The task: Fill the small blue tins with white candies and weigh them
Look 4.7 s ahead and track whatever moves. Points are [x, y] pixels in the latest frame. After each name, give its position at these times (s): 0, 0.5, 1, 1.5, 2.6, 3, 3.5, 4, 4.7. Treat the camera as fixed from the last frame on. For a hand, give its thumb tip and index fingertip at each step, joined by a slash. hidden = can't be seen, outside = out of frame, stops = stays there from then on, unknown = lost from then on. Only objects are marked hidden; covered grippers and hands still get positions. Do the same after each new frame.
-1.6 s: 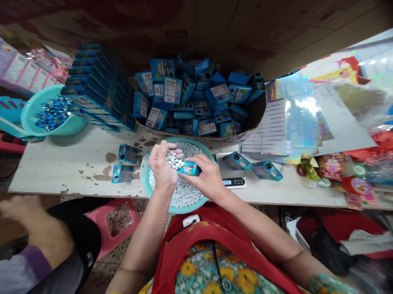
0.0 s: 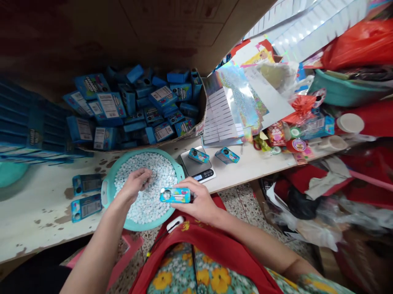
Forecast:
small blue candy tin: [175, 195] [233, 177] [242, 172] [236, 177] [235, 175] [231, 171] [219, 177] [193, 178] [161, 189]
small blue candy tin: [198, 156] [198, 156] [198, 156] [198, 156] [198, 156] [198, 156] [98, 172] [75, 193] [45, 219]
left hand: [154, 172]/[152, 175] [196, 153]/[200, 153] [195, 148]/[192, 147] [148, 175]/[148, 173] [193, 154]/[195, 152] [181, 160]/[182, 151] [94, 183]/[71, 175] unknown
right hand: [172, 207]/[174, 190] [230, 180]/[233, 172] [239, 176]/[242, 168] [232, 181]/[236, 172] [232, 180]/[236, 172] [227, 177]/[232, 166] [215, 181]/[219, 170] [190, 184]/[195, 172] [157, 199]/[159, 184]

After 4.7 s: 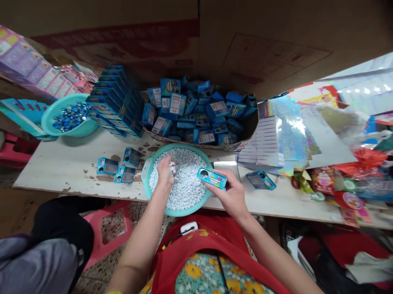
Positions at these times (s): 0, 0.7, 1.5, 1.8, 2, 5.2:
small blue candy tin: [212, 178] [193, 178] [237, 178] [230, 173] [228, 169] [228, 169]
left hand: [173, 154]/[173, 162] [170, 152]/[173, 163] [180, 173]/[176, 168] [179, 173]/[175, 168] [179, 174]/[175, 168] [208, 154]/[210, 161]
right hand: [208, 184]/[212, 173] [188, 185]/[188, 174] [237, 182]/[242, 172] [233, 176]/[239, 167] [245, 187]/[254, 177] [279, 237]/[277, 236]

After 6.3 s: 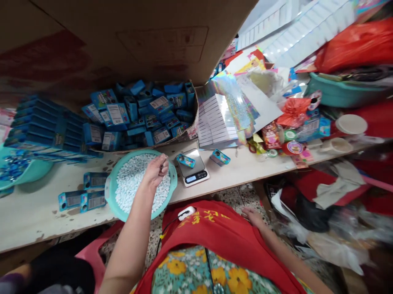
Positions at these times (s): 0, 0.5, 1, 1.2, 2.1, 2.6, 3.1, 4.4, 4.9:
small blue candy tin: [186, 161] [186, 161] [186, 161] [186, 161] [186, 161] [186, 161] [188, 163] [76, 213] [76, 213]
left hand: [169, 157]/[167, 160] [182, 155]/[181, 157] [182, 158]/[184, 157] [181, 158]/[186, 157] [169, 159]/[170, 159] [155, 163]/[156, 162] [186, 164]/[188, 156] [88, 215]/[77, 218] [153, 172]/[151, 170]
right hand: [244, 207]/[243, 208] [245, 218]/[248, 219] unknown

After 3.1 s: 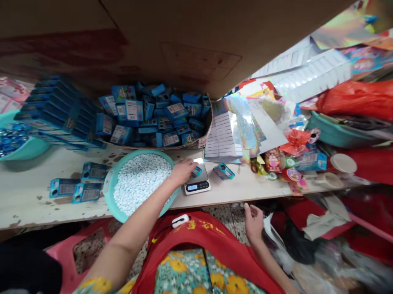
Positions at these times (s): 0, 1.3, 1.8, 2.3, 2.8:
small blue candy tin: [195, 171] [68, 201] stops
small blue candy tin: [223, 171] [223, 171] [223, 171] [201, 164] [161, 169]
left hand: [195, 172]/[198, 164] [83, 205]/[70, 206] [160, 173]/[157, 170] [138, 168]/[139, 169] [132, 176]/[135, 173]

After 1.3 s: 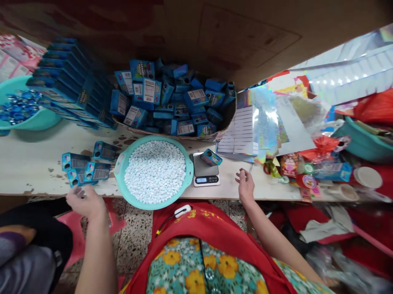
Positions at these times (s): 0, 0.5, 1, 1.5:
small blue candy tin: [211, 158] [211, 158] [214, 157] [177, 158]
left hand: [93, 184]/[80, 183] [173, 161]/[169, 158] [152, 154]/[152, 155] [150, 162]/[153, 159]
right hand: [242, 172]/[241, 169] [240, 178]/[240, 175] [213, 160]/[217, 155] [175, 166]/[176, 156]

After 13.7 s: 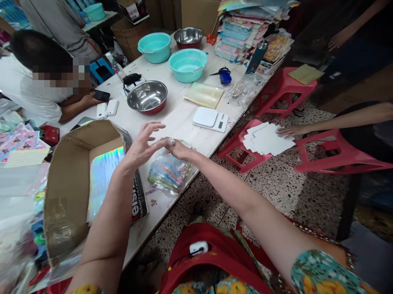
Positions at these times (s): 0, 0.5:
left hand: [167, 146]/[168, 134] [149, 150]/[146, 151]

